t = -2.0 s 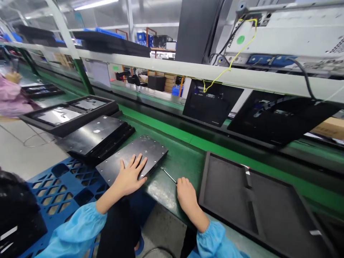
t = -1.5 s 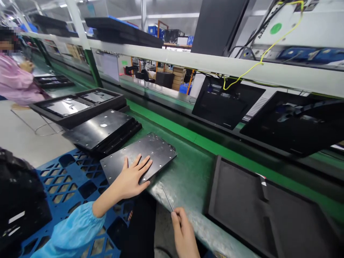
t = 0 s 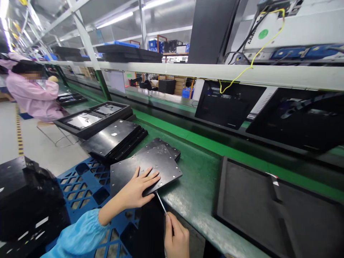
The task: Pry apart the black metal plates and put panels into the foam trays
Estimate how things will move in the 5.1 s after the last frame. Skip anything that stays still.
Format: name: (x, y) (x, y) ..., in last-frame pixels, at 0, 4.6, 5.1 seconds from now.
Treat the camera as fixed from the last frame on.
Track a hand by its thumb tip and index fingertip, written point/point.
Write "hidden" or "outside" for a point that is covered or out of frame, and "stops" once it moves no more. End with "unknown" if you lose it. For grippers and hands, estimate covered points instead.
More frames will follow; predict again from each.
glossy black panel: hidden (256, 207) (251, 198)
left hand: (150, 194)/(160, 178) (251, 196)/(239, 179) unknown

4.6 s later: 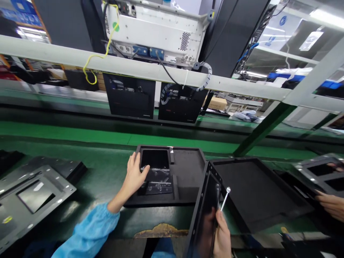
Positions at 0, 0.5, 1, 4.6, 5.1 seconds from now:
glossy black panel: (156, 172) (147, 166) stops

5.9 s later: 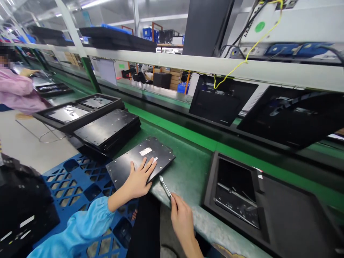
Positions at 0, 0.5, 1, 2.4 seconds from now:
metal pry tool: (166, 188) (160, 192) (157, 189) (157, 188)
right hand: (175, 199)/(171, 195) (168, 201)/(162, 196) (160, 201)/(160, 194) (162, 202)/(160, 192)

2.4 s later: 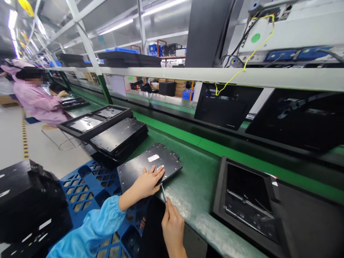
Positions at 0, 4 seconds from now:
metal pry tool: (164, 193) (269, 220)
black metal plate with white labels: (149, 169) (174, 197)
left hand: (157, 184)/(164, 171) (135, 199)/(132, 189)
right hand: (169, 207)/(166, 198) (244, 214)/(232, 211)

